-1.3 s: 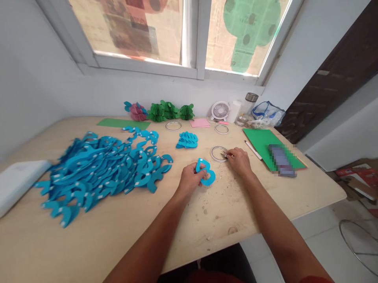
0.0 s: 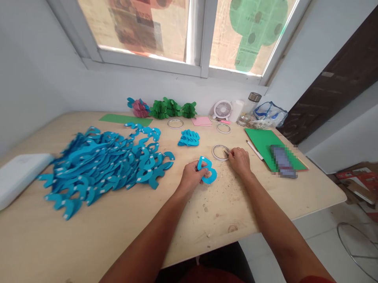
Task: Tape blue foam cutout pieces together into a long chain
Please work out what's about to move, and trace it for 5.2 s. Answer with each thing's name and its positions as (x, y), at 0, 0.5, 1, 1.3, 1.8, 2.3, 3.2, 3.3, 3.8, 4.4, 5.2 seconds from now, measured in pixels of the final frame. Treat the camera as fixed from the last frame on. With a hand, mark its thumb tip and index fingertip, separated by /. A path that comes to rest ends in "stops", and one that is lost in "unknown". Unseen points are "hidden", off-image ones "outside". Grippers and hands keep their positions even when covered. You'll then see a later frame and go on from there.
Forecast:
blue foam cutout piece: (207, 171) (207, 170) (203, 167) (203, 166) (207, 162) stops
right hand: (231, 154)/(230, 156) (231, 153)/(231, 155) (220, 155)/(215, 155) (215, 163)/(207, 165) (216, 158)/(210, 161) (215, 158)/(210, 160) (212, 162)/(212, 164) (211, 162)/(211, 164) (211, 163)/(210, 164) (210, 164)/(209, 166) (209, 166)/(210, 168)

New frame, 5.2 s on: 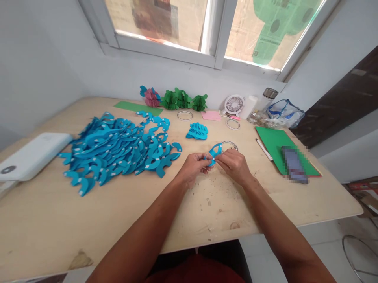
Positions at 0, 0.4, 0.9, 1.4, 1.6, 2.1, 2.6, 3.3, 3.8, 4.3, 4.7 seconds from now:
small thread snips: (237, 148) (237, 148) (237, 148) (237, 148) (237, 148) (237, 148) (237, 148) (231, 153) (238, 153) (237, 153) (239, 157)
left hand: (214, 163)/(212, 162) (215, 160)/(213, 162) (215, 161)/(214, 164) (214, 158)/(212, 161) (216, 158)/(214, 159) (220, 160)/(217, 157) (219, 161)/(213, 155) (213, 159)/(211, 163) (154, 151)/(150, 146) (194, 155)/(194, 150) (220, 158)/(222, 156)
right hand: (216, 161)/(217, 163) (216, 161)/(217, 163) (216, 161)/(216, 163) (225, 152)/(222, 155) (220, 156)/(219, 160) (218, 158)/(218, 160) (225, 151)/(222, 157) (231, 147)/(226, 153) (241, 151)/(239, 152) (238, 153)/(236, 152) (240, 156)/(238, 151)

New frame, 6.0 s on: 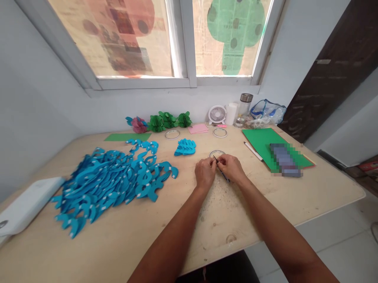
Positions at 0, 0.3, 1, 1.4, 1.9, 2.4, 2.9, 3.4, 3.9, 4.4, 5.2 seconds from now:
blue foam cutout piece: hidden hidden hidden hidden hidden hidden hidden (192, 148) (214, 164) (208, 169) (203, 170)
small thread snips: (223, 170) (223, 169) (227, 170) (230, 171) (230, 172) (229, 168) (229, 168) (223, 161) hidden hidden hidden
left hand: (214, 162)/(216, 164) (213, 162)/(215, 164) (216, 162)/(218, 165) (217, 164)/(218, 166) (218, 165)/(218, 162) (162, 181)/(163, 172) (179, 165)/(182, 161) (191, 155)/(191, 153) (211, 178)/(212, 174) (207, 162)/(206, 161) (204, 163)/(204, 163)
right hand: (220, 164)/(217, 163) (221, 164)/(218, 163) (219, 161)/(216, 163) (220, 157)/(222, 165) (222, 157)/(223, 163) (224, 156)/(223, 161) (223, 155)/(222, 159) (222, 156)/(220, 160) (217, 160)/(218, 148) (212, 165)/(210, 153) (207, 164)/(205, 161)

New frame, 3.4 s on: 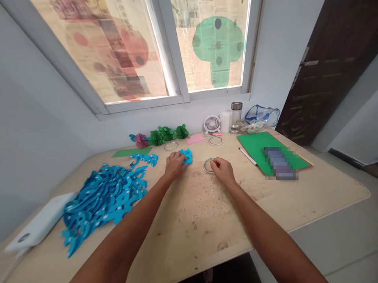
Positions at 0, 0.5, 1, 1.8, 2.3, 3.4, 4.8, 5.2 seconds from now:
blue foam cutout piece: (187, 157) (206, 171) (199, 177) (195, 178) (195, 180) (197, 183) stops
left hand: (186, 164)/(186, 163) (202, 185)/(204, 181) (197, 170)/(198, 169) (195, 171)/(196, 172) (195, 171)/(196, 171) (197, 175)/(199, 174) stops
right hand: (212, 163)/(211, 167) (209, 167)/(209, 155) (202, 173)/(202, 161) (198, 172)/(197, 169) (199, 173)/(195, 171) (200, 172)/(199, 173) stops

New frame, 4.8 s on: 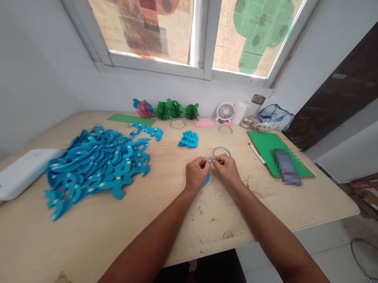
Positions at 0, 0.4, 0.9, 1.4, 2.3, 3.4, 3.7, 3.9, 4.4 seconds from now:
blue foam cutout piece: (208, 172) (208, 171) (208, 169) (208, 169) (210, 170) (211, 171) (212, 172) (214, 172) (204, 162)
left hand: (208, 163)/(210, 165) (209, 162)/(211, 164) (209, 160)/(210, 162) (209, 159)/(210, 162) (210, 159)/(211, 163) (213, 163)/(214, 164) (214, 163)/(215, 164) (218, 167)/(219, 169) (205, 160)/(202, 154)
right hand: (213, 161)/(210, 163) (213, 160)/(210, 162) (215, 160)/(212, 161) (213, 162)/(211, 159) (211, 162)/(212, 161) (215, 159)/(215, 162) (214, 160)/(214, 161) (215, 158)/(217, 161) (229, 157)/(230, 155)

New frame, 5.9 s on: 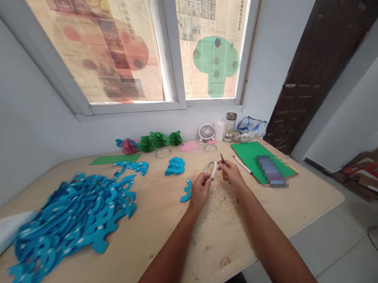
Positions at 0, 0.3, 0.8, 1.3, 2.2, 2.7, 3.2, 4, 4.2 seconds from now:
small thread snips: (224, 164) (221, 163) (220, 162) (221, 161) (214, 167) stops
left hand: (211, 179)/(212, 177) (212, 180)/(214, 178) (212, 179)/(212, 170) (207, 176)/(210, 169) (206, 175)/(209, 169) stops
right hand: (219, 164)/(218, 163) (215, 168)/(215, 165) (213, 168)/(216, 168) (215, 164)/(216, 159) (213, 167)/(212, 175) (212, 168)/(213, 175) (210, 171)/(211, 176) stops

